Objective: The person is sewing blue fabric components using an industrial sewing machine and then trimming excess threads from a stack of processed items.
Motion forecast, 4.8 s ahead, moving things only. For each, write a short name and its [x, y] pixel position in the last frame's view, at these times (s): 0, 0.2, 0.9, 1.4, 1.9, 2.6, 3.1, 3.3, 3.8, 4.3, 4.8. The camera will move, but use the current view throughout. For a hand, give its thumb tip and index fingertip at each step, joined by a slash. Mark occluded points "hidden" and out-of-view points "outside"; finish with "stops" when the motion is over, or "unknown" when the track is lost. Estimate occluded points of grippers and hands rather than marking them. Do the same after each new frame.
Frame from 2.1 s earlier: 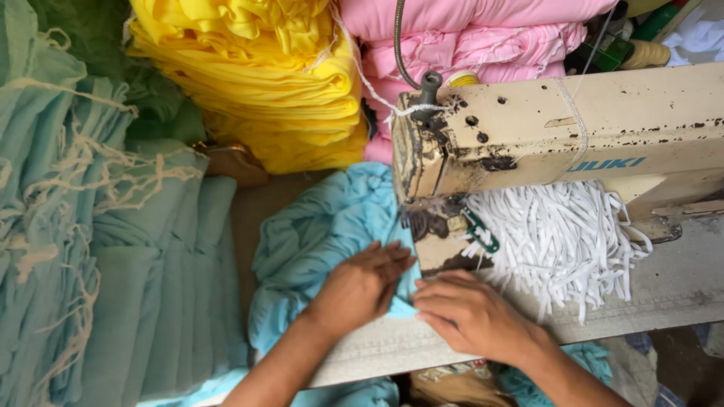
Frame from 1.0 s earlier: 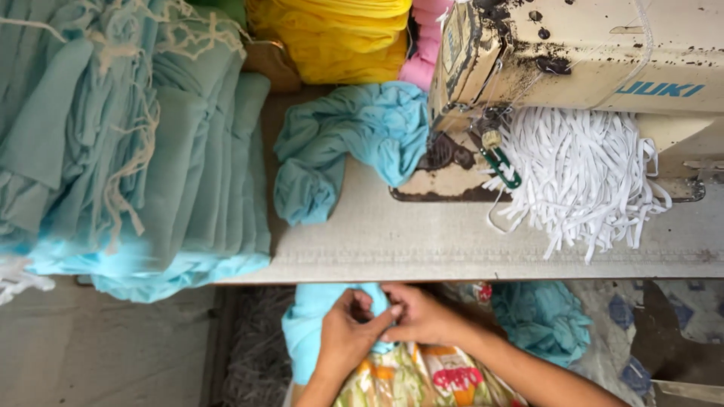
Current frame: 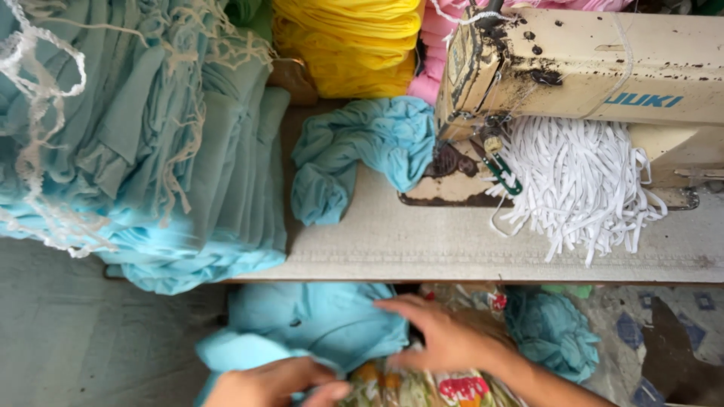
light blue fabric piece: [317, 333] [356, 311] [437, 245] [442, 238] [451, 228] [439, 232] stops
white elastic strip: [496, 218] [496, 218] [501, 209] [504, 202] [506, 210] [426, 216] [434, 209] [439, 270] [434, 273] [446, 215] [439, 221]
right hand: [396, 354]/[382, 298] [421, 385]/[406, 339] [458, 148]/[466, 146] [521, 217]/[518, 204] [518, 218]/[516, 209] [538, 232]/[532, 225] [564, 195]/[551, 190] [502, 214]/[494, 214] [438, 235]/[440, 226] [456, 162]/[454, 162] [446, 169]/[446, 167]

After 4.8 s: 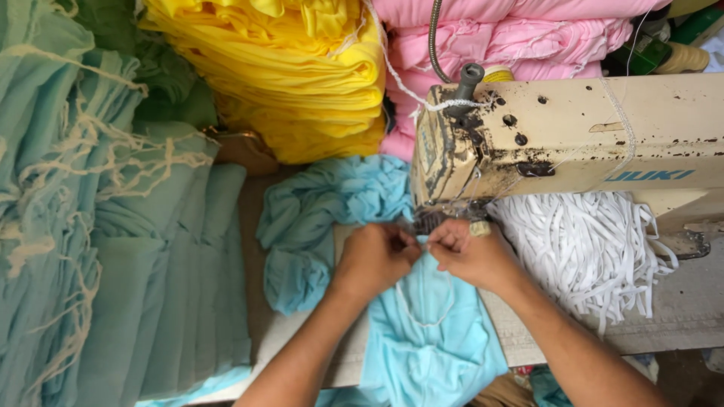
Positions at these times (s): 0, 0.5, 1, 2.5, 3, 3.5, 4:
light blue fabric piece: [430, 328] [433, 329] [428, 321] [414, 331] [403, 317] [401, 325] [384, 312]
white elastic strip: [427, 322] [425, 314] [425, 285] [444, 271] [423, 261] [428, 277] [428, 277]
green thread snips: hidden hidden hidden [500, 238] [456, 232] [494, 237] [525, 257]
left hand: [415, 250]/[410, 249] [404, 256]/[414, 244] [394, 244]/[410, 232] [430, 257]/[424, 229] [417, 253]/[420, 242] [416, 268]/[420, 242] [318, 382]/[334, 369]
right hand: [429, 251]/[429, 248] [444, 259]/[432, 253] [454, 242]/[429, 232] [489, 241]/[492, 218] [459, 240]/[469, 219] [477, 249]/[488, 230] [445, 367]/[446, 362]

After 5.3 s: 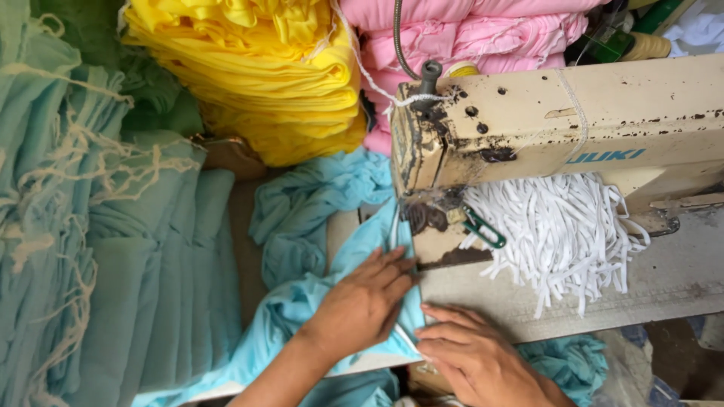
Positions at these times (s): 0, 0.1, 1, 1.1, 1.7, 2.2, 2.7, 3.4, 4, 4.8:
light blue fabric piece: [334, 288] [334, 286] [325, 266] [326, 267] [353, 292] [327, 277] [339, 211] [341, 263] [353, 283] [334, 271]
white elastic strip: [400, 328] [402, 326] hidden hidden hidden [397, 316] [399, 285] [402, 245] [413, 276] hidden
left hand: [397, 304]/[409, 278] [394, 301]/[411, 274] [406, 321]/[397, 309] [423, 306]/[414, 292] [424, 398]/[427, 362] [389, 294]/[407, 272] [366, 248]/[367, 239] [410, 316]/[407, 308] [413, 373]/[419, 341] [394, 296]/[405, 274]
right hand: [435, 357]/[424, 345] [433, 347]/[424, 338] [410, 311]/[403, 278] [413, 351]/[417, 336] [445, 350]/[429, 323] [429, 335]/[422, 331] [415, 247]/[403, 241] [440, 323]/[439, 327] [437, 326]/[431, 305] [428, 334]/[423, 328]

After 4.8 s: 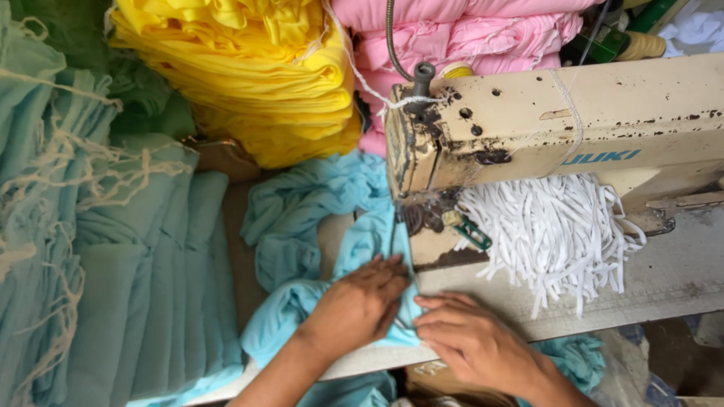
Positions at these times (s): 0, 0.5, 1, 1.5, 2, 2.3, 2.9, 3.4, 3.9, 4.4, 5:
light blue fabric piece: [334, 277] [339, 206] [343, 277] [357, 288] [331, 275] [326, 230] [354, 286] [342, 282] [326, 234] [329, 265] [318, 201]
left hand: [393, 302]/[405, 281] [368, 247]/[374, 240] [426, 377]/[413, 338] [424, 381]/[421, 351] [393, 294]/[402, 273] [386, 258]/[398, 237] [415, 367]/[408, 360] [386, 304]/[409, 275] [379, 254]/[402, 232] [389, 286]/[404, 260] [369, 218]/[372, 210]
right hand: [427, 341]/[422, 335] [411, 259]/[399, 249] [441, 357]/[442, 348] [445, 362]/[430, 344] [426, 333]/[423, 328] [416, 275]/[412, 269] [436, 373]/[427, 356] [439, 374]/[436, 364] [412, 298]/[411, 290] [423, 323]/[415, 312] [380, 287]/[374, 251]

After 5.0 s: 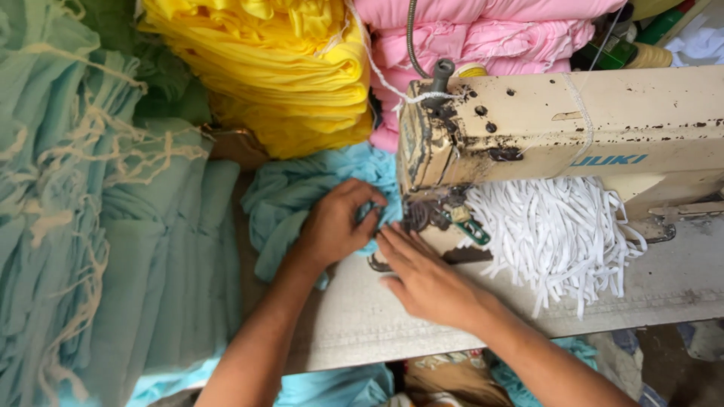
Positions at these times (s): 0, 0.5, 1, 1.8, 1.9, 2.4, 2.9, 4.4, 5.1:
light blue fabric piece: [322, 198] [310, 211] stops
light blue fabric piece: [334, 387] [321, 404] outside outside outside [425, 336] [418, 311] [413, 317] [413, 317]
white elastic strip: hidden hidden hidden hidden hidden hidden hidden [391, 306] [404, 391]
left hand: [375, 216]/[378, 207] outside/[371, 400] outside outside outside [393, 241]/[395, 231] [391, 197]/[382, 187] [243, 328]/[253, 322] [404, 337]/[409, 300]
right hand: [384, 286]/[379, 249] [391, 387]/[380, 358] outside/[369, 398] outside outside [427, 231]/[436, 229] [495, 211]/[505, 198] [535, 285]/[521, 276] [414, 339]/[416, 326]

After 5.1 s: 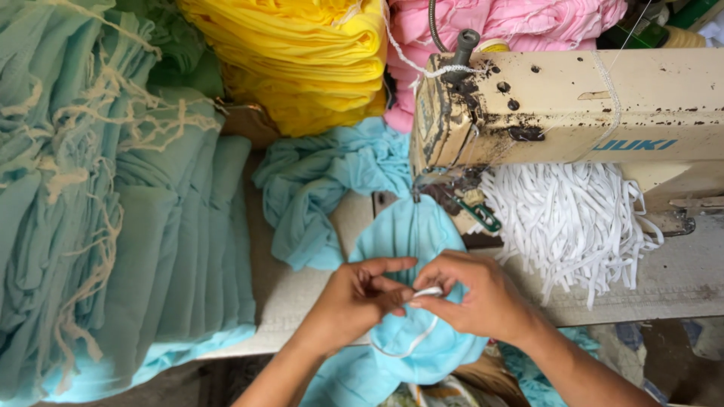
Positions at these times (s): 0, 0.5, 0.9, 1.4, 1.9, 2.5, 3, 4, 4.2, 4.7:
light blue fabric piece: [409, 277] [409, 277] [409, 277] [409, 277] [418, 281] [422, 267] [434, 275] [407, 268] stops
white elastic strip: [407, 350] [424, 269] [422, 278] [423, 275] [420, 269] [419, 233] [441, 219] [425, 204] hidden hidden
green thread snips: [480, 214] [480, 214] [480, 214] [480, 214] [480, 214] [480, 214] [480, 214] [482, 187] [482, 188] [452, 190]
left hand: [409, 299]/[416, 265] [414, 203]/[412, 199] [411, 207]/[406, 203] [408, 215]/[404, 208] [400, 216]/[410, 206] [395, 196]/[405, 188] [419, 214]/[424, 197] [415, 207]/[416, 189] [412, 211]/[414, 195] [413, 211]/[420, 205]
right hand: [419, 302]/[421, 290] [430, 206]/[428, 203] [424, 213]/[426, 215] [423, 218]/[428, 217] [445, 223]/[429, 217] [449, 199]/[426, 189] [503, 207]/[507, 197] [477, 189]/[482, 170] [483, 188]/[490, 178] [448, 200]/[465, 183]

